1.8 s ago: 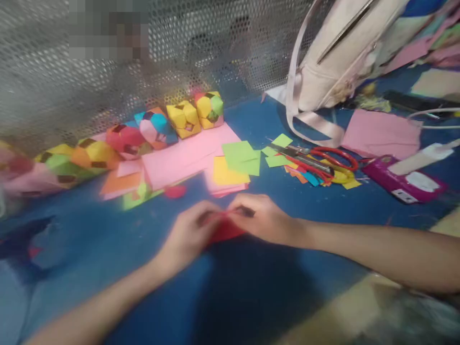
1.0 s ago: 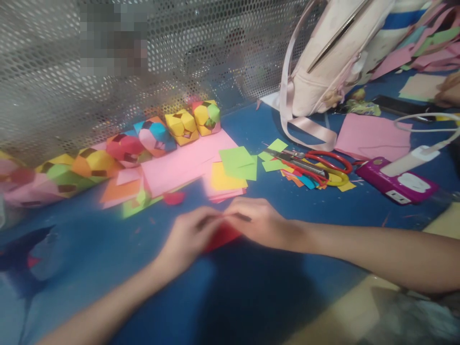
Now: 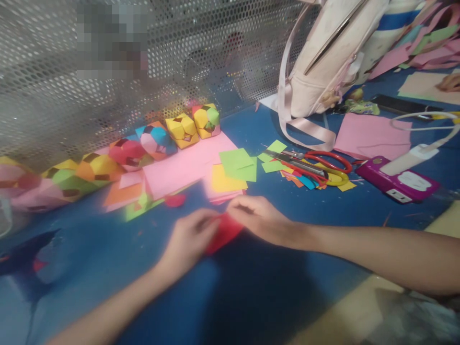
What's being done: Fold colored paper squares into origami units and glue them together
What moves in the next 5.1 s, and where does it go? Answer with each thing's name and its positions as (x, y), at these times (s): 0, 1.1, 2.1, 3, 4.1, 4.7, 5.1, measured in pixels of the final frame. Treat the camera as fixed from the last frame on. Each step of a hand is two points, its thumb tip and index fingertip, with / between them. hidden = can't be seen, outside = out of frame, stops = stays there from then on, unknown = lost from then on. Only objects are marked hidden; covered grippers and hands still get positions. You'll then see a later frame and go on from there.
red paper square: (224, 233) (224, 230) (223, 234) (227, 250) (230, 236) stops
left hand: (219, 222)/(222, 221) (217, 223)/(220, 215) (202, 206)/(208, 219) (227, 227)/(226, 215) (221, 223)/(220, 228) (219, 226)/(221, 225) (217, 228)/(221, 224)
right hand: (231, 214)/(228, 219) (231, 218)/(230, 222) (233, 223)/(232, 227) (233, 231)/(233, 235) (233, 219)/(233, 222) (229, 220)/(226, 218) (229, 222)/(225, 222)

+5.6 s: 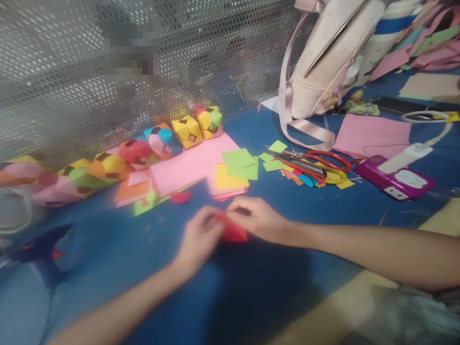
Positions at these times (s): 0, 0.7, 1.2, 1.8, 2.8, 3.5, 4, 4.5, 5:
right hand: (230, 216)/(230, 221) (230, 214)/(226, 213) (233, 211)/(230, 211) (235, 210)/(231, 211) (233, 213)/(234, 216) (237, 213)/(235, 220) (230, 216)/(231, 218) (231, 216)/(236, 224) (231, 215)/(236, 223)

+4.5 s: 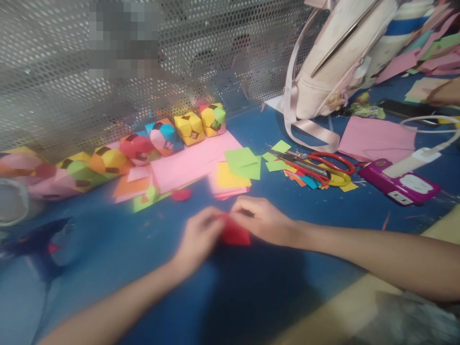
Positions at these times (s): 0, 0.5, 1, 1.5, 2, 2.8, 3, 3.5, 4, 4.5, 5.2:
left hand: (222, 220)/(226, 224) (225, 221)/(229, 220) (223, 220)/(225, 221) (225, 218)/(226, 219) (227, 216)/(232, 217) (227, 215)/(230, 220) (227, 216)/(231, 218) (225, 217)/(231, 217) (228, 220)/(233, 218) (226, 215)/(230, 221) (223, 214)/(228, 216)
right hand: (232, 215)/(237, 223) (233, 214)/(238, 222) (236, 218)/(239, 219) (238, 214)/(240, 218) (238, 215)/(240, 222) (233, 200)/(238, 213) (230, 215)/(231, 216) (234, 213)/(232, 217) (234, 212)/(234, 217) (234, 216)/(237, 222) (236, 212)/(245, 223)

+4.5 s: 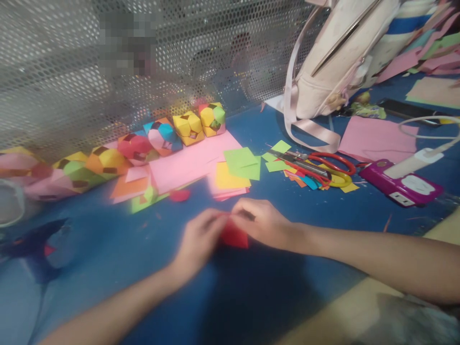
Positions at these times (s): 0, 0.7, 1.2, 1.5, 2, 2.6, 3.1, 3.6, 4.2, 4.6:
red paper square: (234, 234) (234, 230) (235, 227) (234, 225) (234, 226) (229, 225) stops

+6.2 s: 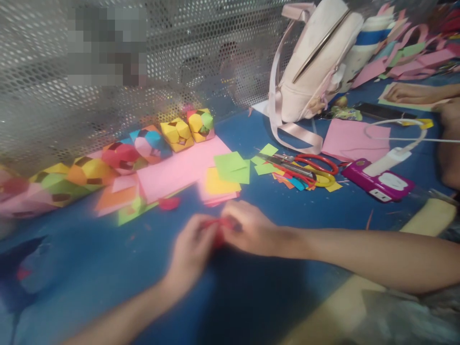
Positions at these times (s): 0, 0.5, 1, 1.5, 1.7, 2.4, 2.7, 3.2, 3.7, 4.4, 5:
left hand: (215, 226)/(217, 227) (214, 226)/(217, 226) (215, 223)/(219, 227) (213, 221)/(217, 225) (214, 222)/(219, 226) (213, 222)/(222, 219) (215, 222)/(224, 219) (212, 221)/(219, 222) (216, 228)/(218, 226) (215, 226)/(218, 222) (216, 224)/(223, 226)
right hand: (224, 226)/(229, 229) (225, 223)/(228, 228) (224, 222)/(227, 228) (225, 221)/(228, 227) (223, 223)/(226, 227) (222, 217)/(223, 225) (223, 218)/(226, 226) (220, 223)/(227, 228) (221, 223)/(229, 232) (224, 220)/(225, 227) (225, 222)/(227, 224)

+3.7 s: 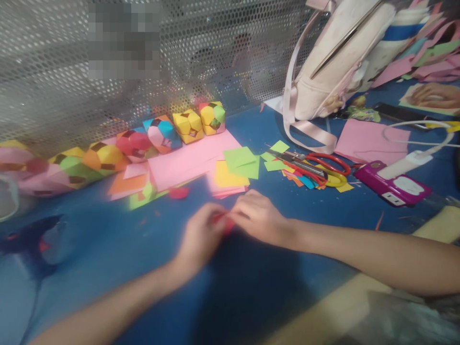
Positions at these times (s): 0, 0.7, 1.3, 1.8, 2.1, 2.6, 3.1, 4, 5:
left hand: (223, 218)/(226, 217) (223, 216)/(226, 213) (224, 214)/(230, 216) (226, 214)/(230, 219) (227, 217)/(231, 220) (226, 215)/(227, 217) (219, 210)/(223, 217) (220, 213)/(223, 212) (222, 217)/(220, 216)
right hand: (229, 213)/(237, 223) (233, 211)/(234, 217) (234, 212)/(235, 214) (233, 207)/(235, 213) (235, 208)/(238, 217) (234, 216)/(233, 219) (233, 217)/(234, 221) (237, 206)/(240, 216) (230, 219)/(232, 219)

